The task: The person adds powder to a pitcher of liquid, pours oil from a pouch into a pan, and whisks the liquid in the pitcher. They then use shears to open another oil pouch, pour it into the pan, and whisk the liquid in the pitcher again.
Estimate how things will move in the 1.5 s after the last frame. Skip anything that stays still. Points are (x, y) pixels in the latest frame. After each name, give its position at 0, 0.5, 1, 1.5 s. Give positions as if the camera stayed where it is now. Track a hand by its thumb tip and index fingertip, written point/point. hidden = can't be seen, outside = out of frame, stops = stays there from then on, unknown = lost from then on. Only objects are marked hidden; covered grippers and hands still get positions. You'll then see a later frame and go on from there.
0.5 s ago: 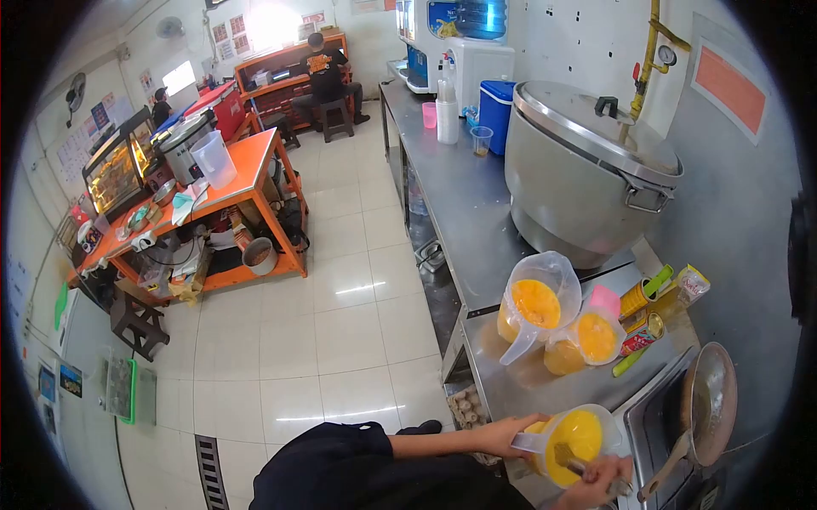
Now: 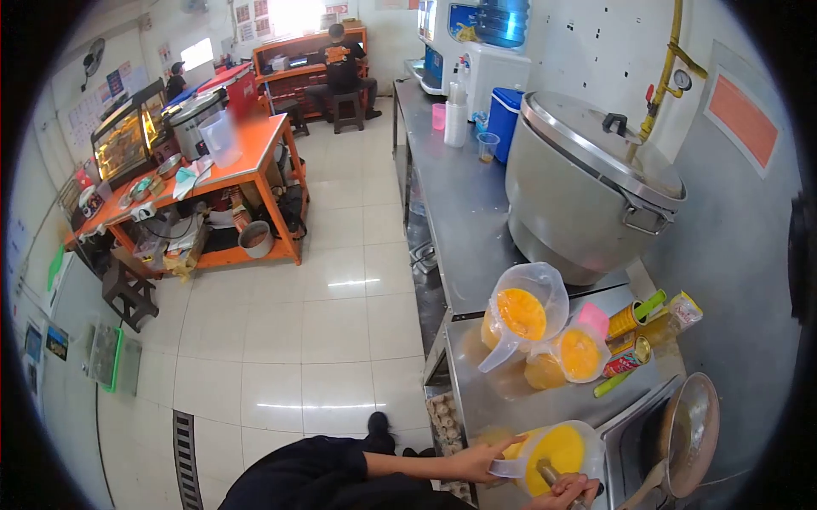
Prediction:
metal whisk: (555, 481) (549, 473) (559, 470) (581, 460)
left hand: (510, 473)/(526, 436) (338, 436)/(344, 404) (218, 420)/(211, 414) (239, 422)/(233, 415)
right hand: (577, 476)/(560, 484) (589, 462)/(572, 474) (602, 457)/(589, 464) (626, 444)/(617, 449)

